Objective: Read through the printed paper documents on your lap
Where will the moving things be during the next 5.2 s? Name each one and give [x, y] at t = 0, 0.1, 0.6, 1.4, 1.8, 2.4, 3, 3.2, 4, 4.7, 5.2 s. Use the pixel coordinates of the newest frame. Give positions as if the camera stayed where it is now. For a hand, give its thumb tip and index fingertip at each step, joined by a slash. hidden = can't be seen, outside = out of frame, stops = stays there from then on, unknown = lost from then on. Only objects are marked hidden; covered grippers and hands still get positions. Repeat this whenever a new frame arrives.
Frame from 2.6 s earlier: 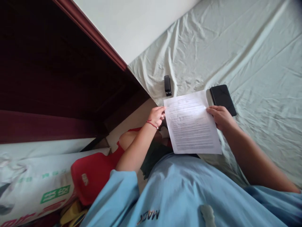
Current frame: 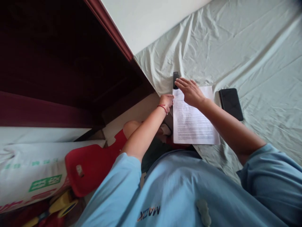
stack of printed white papers: [194, 116] [195, 116] [195, 117] [191, 122] [187, 124] [187, 123] [187, 123] [188, 122] [187, 123] [187, 125] [187, 127]
left hand: [174, 96]/[174, 98] [174, 96]/[175, 98] [175, 97]/[175, 98] [170, 105]/[168, 108] [166, 110]/[163, 112] [166, 111]/[165, 112] [170, 115]/[167, 120] [176, 129]/[172, 135] [178, 137]/[173, 142] [176, 136]/[172, 141] [175, 136]/[171, 142]
right hand: [185, 93]/[174, 83] [184, 92]/[172, 83] [183, 92]/[171, 86] [214, 102]/[208, 95] [218, 127]/[215, 133] [216, 130]/[214, 128] [212, 135]/[206, 134] [213, 135]/[206, 134] [214, 137]/[212, 133] [212, 134]/[210, 130] [212, 135]/[211, 137]

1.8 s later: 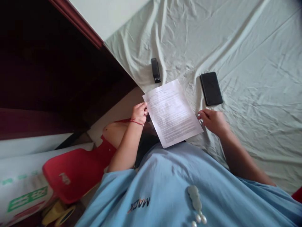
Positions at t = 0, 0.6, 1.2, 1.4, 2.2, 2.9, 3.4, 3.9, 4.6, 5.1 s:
left hand: [149, 102]/[145, 105] [149, 103]/[147, 104] [154, 107]/[151, 112] [161, 120]/[158, 127] [162, 127]/[159, 133] [159, 126]/[157, 132] [157, 127]/[156, 133] [158, 129]/[157, 136] [160, 128]/[157, 135] [161, 127]/[159, 133]
right hand: [200, 112]/[198, 118] [198, 115]/[196, 114] [196, 121]/[190, 120] [196, 121]/[191, 120] [197, 123]/[196, 119] [195, 120]/[194, 116] [195, 121]/[195, 123] unknown

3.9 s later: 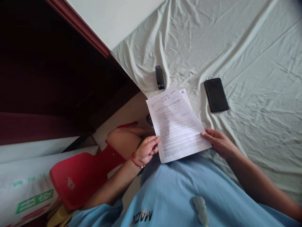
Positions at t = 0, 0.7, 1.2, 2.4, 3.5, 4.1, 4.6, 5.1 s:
stack of printed white papers: [177, 125] [178, 122] [179, 122] [185, 123] [188, 118] [188, 117] [187, 117] [184, 119]
left hand: [163, 137]/[161, 143] [164, 136]/[161, 142] [165, 134]/[163, 139] [165, 121]/[162, 122] [167, 123]/[169, 124] [166, 127]/[163, 128] [161, 136]/[158, 131] [162, 141]/[158, 145]

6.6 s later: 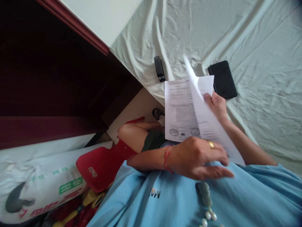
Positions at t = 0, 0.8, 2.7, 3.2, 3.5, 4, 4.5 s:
left hand: [236, 182]/[223, 177] [164, 129]/[159, 125] [188, 150]/[185, 150] [193, 167]/[200, 154] [186, 138]/[189, 139] [165, 124]/[165, 121] [167, 126]/[167, 129]
right hand: [204, 93]/[203, 101] [204, 92]/[207, 101] [203, 94]/[205, 101] [211, 97]/[208, 101] [203, 95]/[204, 102] stops

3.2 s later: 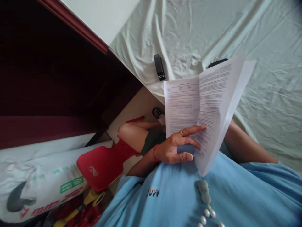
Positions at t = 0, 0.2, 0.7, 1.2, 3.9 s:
left hand: [193, 165]/[200, 152] [187, 136]/[190, 137] [165, 122]/[165, 120] [167, 125]/[167, 127] [163, 113]/[170, 113]
right hand: [212, 95]/[208, 99] [203, 93]/[204, 100] [204, 91]/[208, 100] stops

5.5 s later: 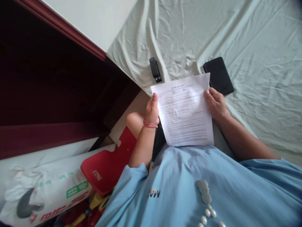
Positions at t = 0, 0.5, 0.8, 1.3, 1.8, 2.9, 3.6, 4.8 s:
stack of printed white papers: [184, 112] [184, 111] [184, 111] [187, 117] [187, 118] [185, 113] [185, 109] [188, 115]
left hand: [154, 93]/[162, 93] [156, 91]/[161, 97] [156, 93]/[161, 99] [163, 95]/[165, 106] [164, 97]/[167, 106] [160, 96]/[157, 103] [161, 92]/[159, 98] [158, 86]/[157, 95]
right hand: [204, 90]/[205, 98] [206, 87]/[207, 95] [204, 90]/[205, 94] [190, 86]/[179, 68] [168, 93]/[156, 89] [178, 80]/[178, 84] [166, 77]/[167, 80] unknown

